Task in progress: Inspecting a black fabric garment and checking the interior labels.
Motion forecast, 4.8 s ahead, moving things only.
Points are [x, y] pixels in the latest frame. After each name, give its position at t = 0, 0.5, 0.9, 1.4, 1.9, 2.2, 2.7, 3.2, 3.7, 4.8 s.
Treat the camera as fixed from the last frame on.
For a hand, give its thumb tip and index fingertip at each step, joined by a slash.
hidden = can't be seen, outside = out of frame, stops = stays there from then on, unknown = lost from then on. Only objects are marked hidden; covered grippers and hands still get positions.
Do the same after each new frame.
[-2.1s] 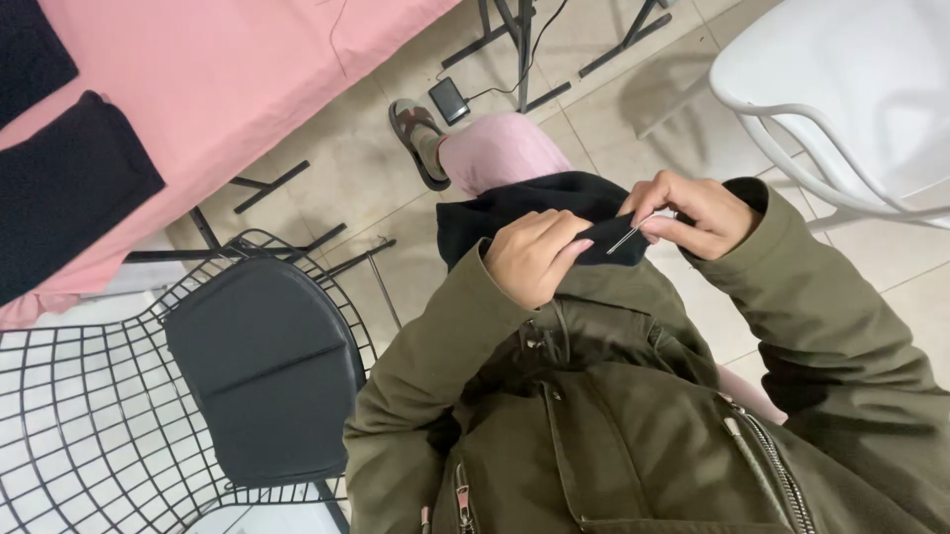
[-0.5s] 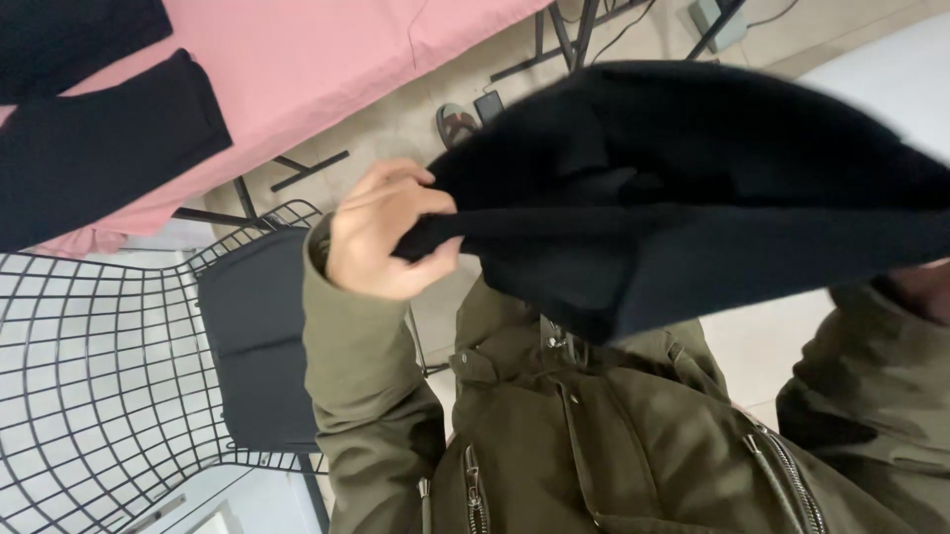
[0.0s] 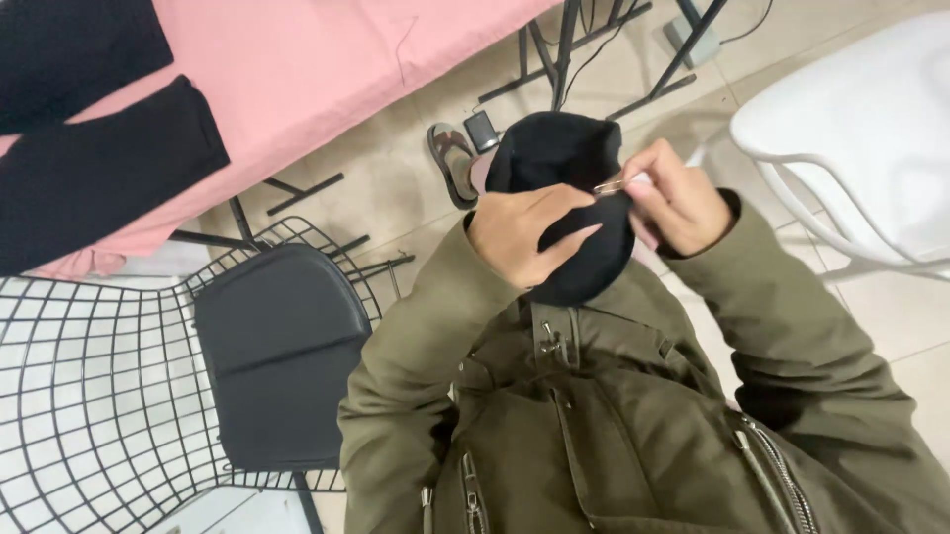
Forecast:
black fabric garment: [567, 185] [633, 187] [641, 175] [630, 193] [596, 211] [599, 212] [603, 205] [614, 206] [621, 212] [645, 224]
small metal sewing tool with white handle: [620, 184] [825, 128] [894, 107] [877, 124] [624, 237] [601, 246] [604, 259] [613, 265] hidden hidden
left hand: [590, 233]/[585, 207] [506, 208]/[513, 186] [449, 206]/[454, 183] [483, 260]/[465, 236] [553, 248]/[554, 218] [550, 254]/[564, 217] [563, 262]/[566, 238] [555, 265]/[562, 249] [567, 278]/[568, 255] [553, 280]/[550, 261]
right hand: [640, 185]/[641, 185] [818, 131]/[821, 123] [915, 118]/[878, 140] [884, 125]/[857, 140] [652, 222]/[648, 228] [602, 245]/[600, 251] [594, 254]/[588, 259] [597, 267]/[591, 260] [594, 296]/[589, 276] [635, 295]/[626, 280]

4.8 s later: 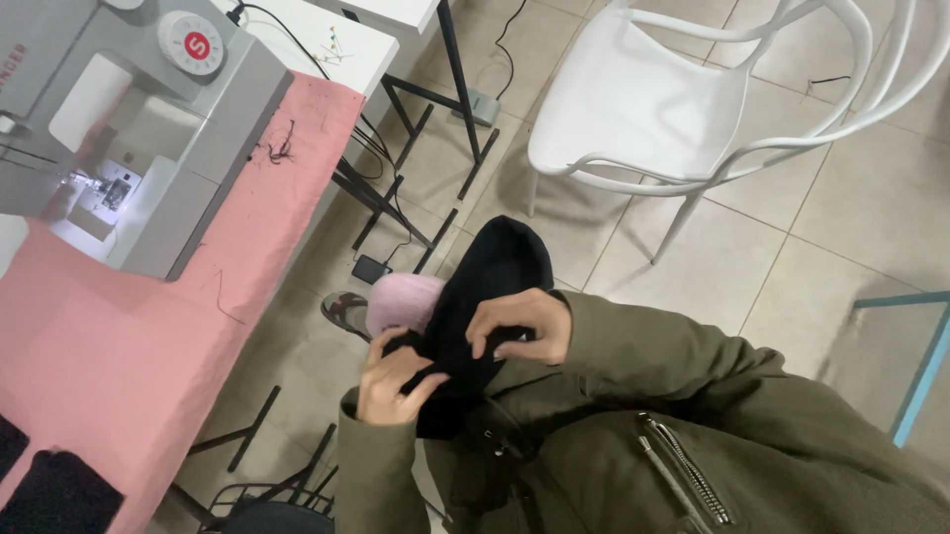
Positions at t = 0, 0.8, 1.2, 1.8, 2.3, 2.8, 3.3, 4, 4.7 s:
black fabric garment: [472, 297] [464, 335] [465, 350] [458, 339] [467, 330] [433, 347] [440, 340] [421, 347] [416, 346]
small metal sewing tool with white handle: hidden hidden hidden [502, 316] [519, 302] hidden hidden hidden hidden
left hand: [444, 381]/[428, 371] [435, 373]/[406, 330] [476, 358]/[461, 348] [478, 352]/[449, 340] [481, 343]/[466, 336] [446, 357]/[431, 352] [392, 391]/[388, 389] [409, 379]/[407, 369] [419, 381]/[404, 376]
right hand: [498, 358]/[481, 354] [482, 262]/[472, 260] [501, 319]/[486, 322] [505, 321]/[492, 327] [518, 309]/[505, 312] [479, 309]/[471, 311] [478, 240]/[465, 236] [452, 325]/[442, 327] [464, 320]/[459, 314]

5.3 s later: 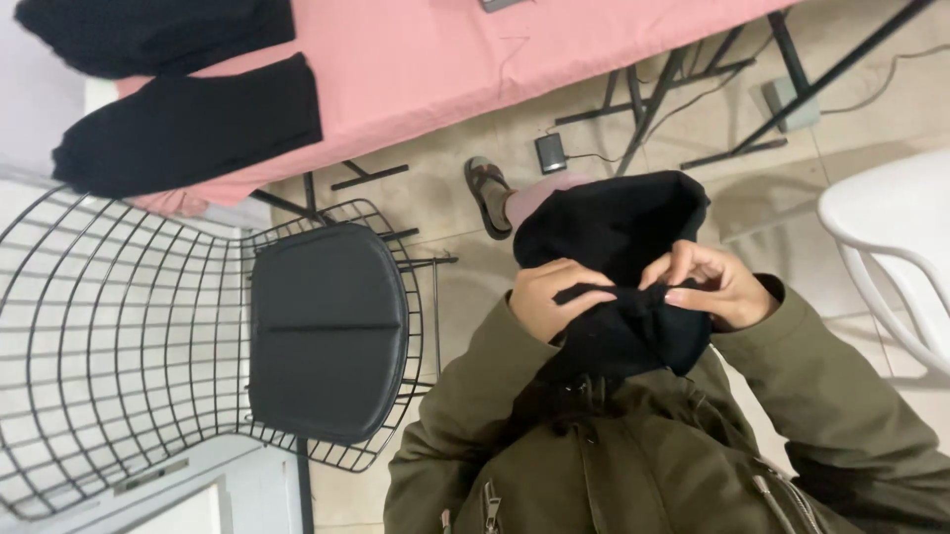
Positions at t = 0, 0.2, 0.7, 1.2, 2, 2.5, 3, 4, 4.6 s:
black fabric garment: [620, 270] [621, 267] [643, 265] [633, 278] [621, 283] [615, 281] [611, 288] [610, 328] [607, 335]
left hand: [612, 302]/[601, 287] [616, 299]/[613, 287] [587, 293]/[578, 287] [620, 309]/[611, 305] [608, 323]/[602, 305] [608, 332]/[609, 318] [585, 339]/[577, 323] [564, 297]/[563, 287] [579, 318]/[575, 297]
right hand: [667, 300]/[672, 291] [659, 299]/[664, 288] [724, 254]/[727, 238] [648, 308]/[645, 292] [622, 327]/[628, 316] [625, 331]/[622, 320] [619, 333]/[620, 322] [610, 330]/[602, 296] [602, 331]/[603, 322]

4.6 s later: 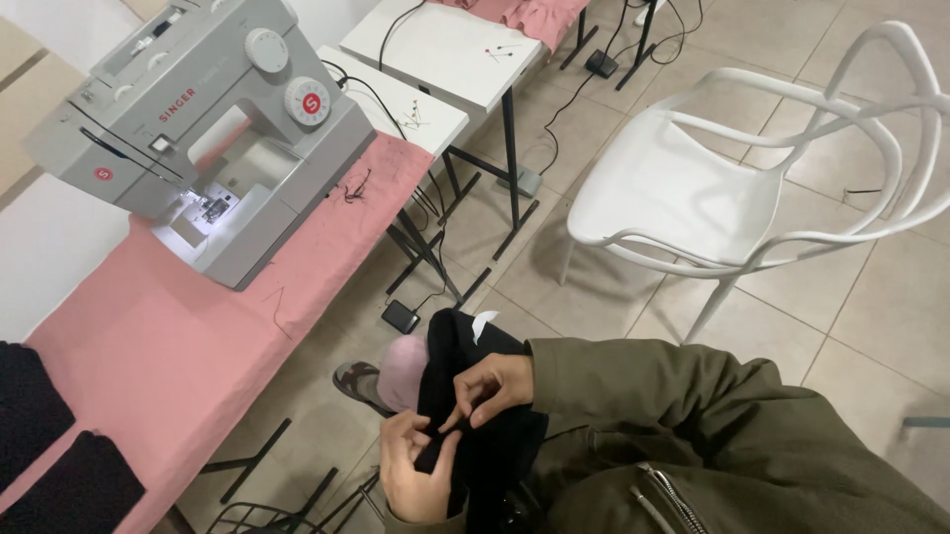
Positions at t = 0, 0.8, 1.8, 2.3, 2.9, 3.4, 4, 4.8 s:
black fabric garment: [482, 427] [478, 418] [479, 422] [468, 391] [455, 377] [451, 396] [483, 426] [476, 437]
left hand: [454, 433]/[436, 422] [435, 443]/[426, 437] [457, 450]/[451, 439] [436, 454]/[428, 450] [456, 459]/[436, 444] [429, 459]/[416, 415] [440, 435]/[433, 425] [442, 417]/[432, 408]
right hand: [478, 427]/[473, 420] [475, 400]/[473, 387] [474, 440]/[457, 437] [463, 444]/[448, 441] [469, 448]/[467, 444] [513, 339]/[514, 323] [460, 408]/[459, 397] [457, 406]/[457, 391]

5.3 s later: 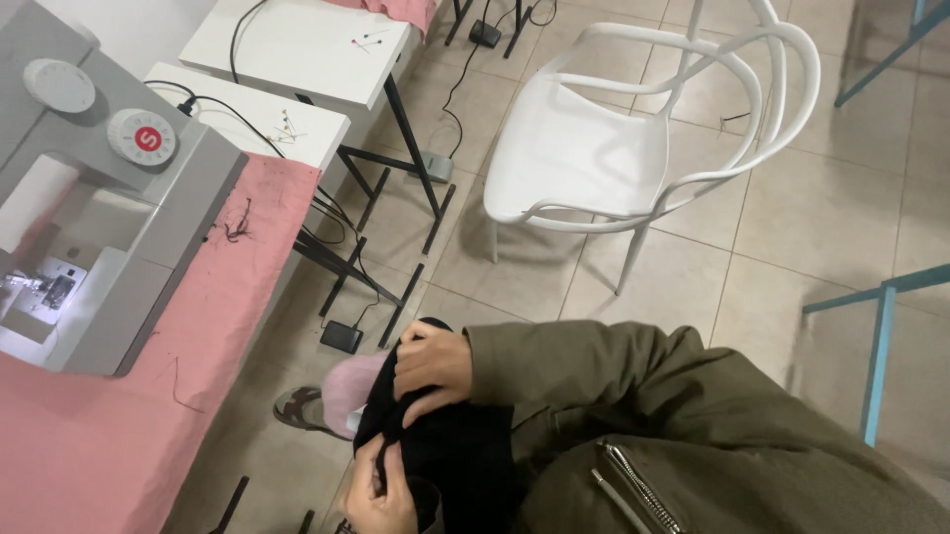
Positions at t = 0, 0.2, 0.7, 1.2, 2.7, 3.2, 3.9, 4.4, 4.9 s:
black fabric garment: [442, 445] [443, 446] [446, 406] [406, 401] [408, 378] [408, 371] [408, 370] [409, 375] [399, 381]
left hand: [392, 446]/[384, 438] [393, 463]/[389, 451] [390, 499]/[395, 489] [460, 443]/[452, 440] [434, 412]/[426, 407] [429, 408]/[412, 414] [423, 415]/[421, 423] [433, 420]/[420, 414] [422, 415]/[411, 409]
right hand: [408, 423]/[398, 402] [419, 415]/[432, 375] [409, 313]/[426, 282] [474, 432]/[446, 414] [439, 390]/[431, 378] [436, 420]/[421, 386] [433, 427]/[410, 394] [437, 408]/[431, 380] [430, 391]/[415, 379]

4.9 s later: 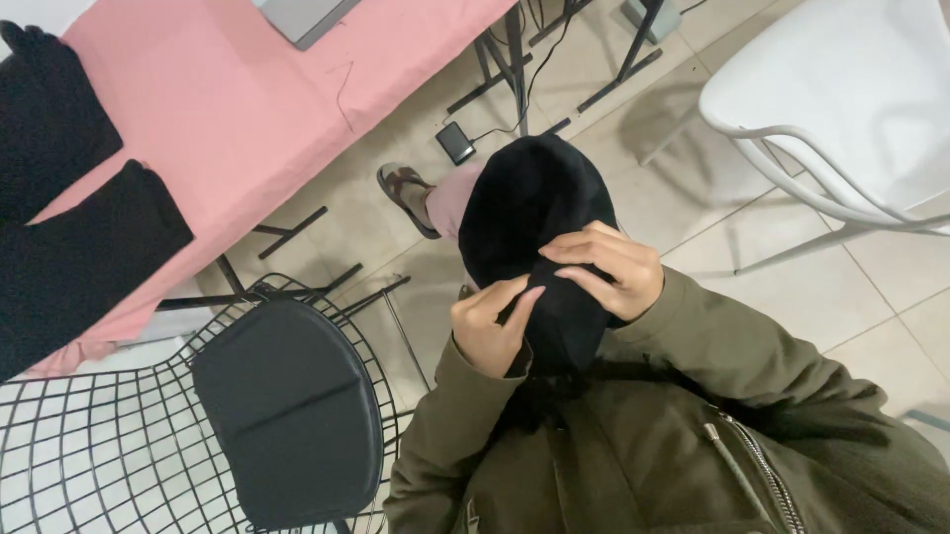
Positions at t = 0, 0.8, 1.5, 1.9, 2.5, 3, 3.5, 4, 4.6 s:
black fabric garment: [537, 245] [535, 246] [533, 242] [533, 246] [527, 244] [528, 248] [522, 265] [527, 265] [538, 277]
left hand: [538, 289]/[532, 277] [537, 284]/[531, 274] [528, 274]/[523, 271] [528, 280]/[527, 272] [531, 277]/[524, 270] [526, 279]/[519, 273] [486, 294]/[483, 296] [462, 326]/[460, 324] [556, 345]/[550, 342]
right hand: [561, 273]/[558, 253] [562, 270]/[569, 252] [555, 273]/[549, 245] [560, 266]/[566, 236] [555, 267]/[573, 242] [555, 274]/[550, 251] [568, 241]/[564, 211] [585, 180]/[595, 159] [601, 303]/[606, 280]

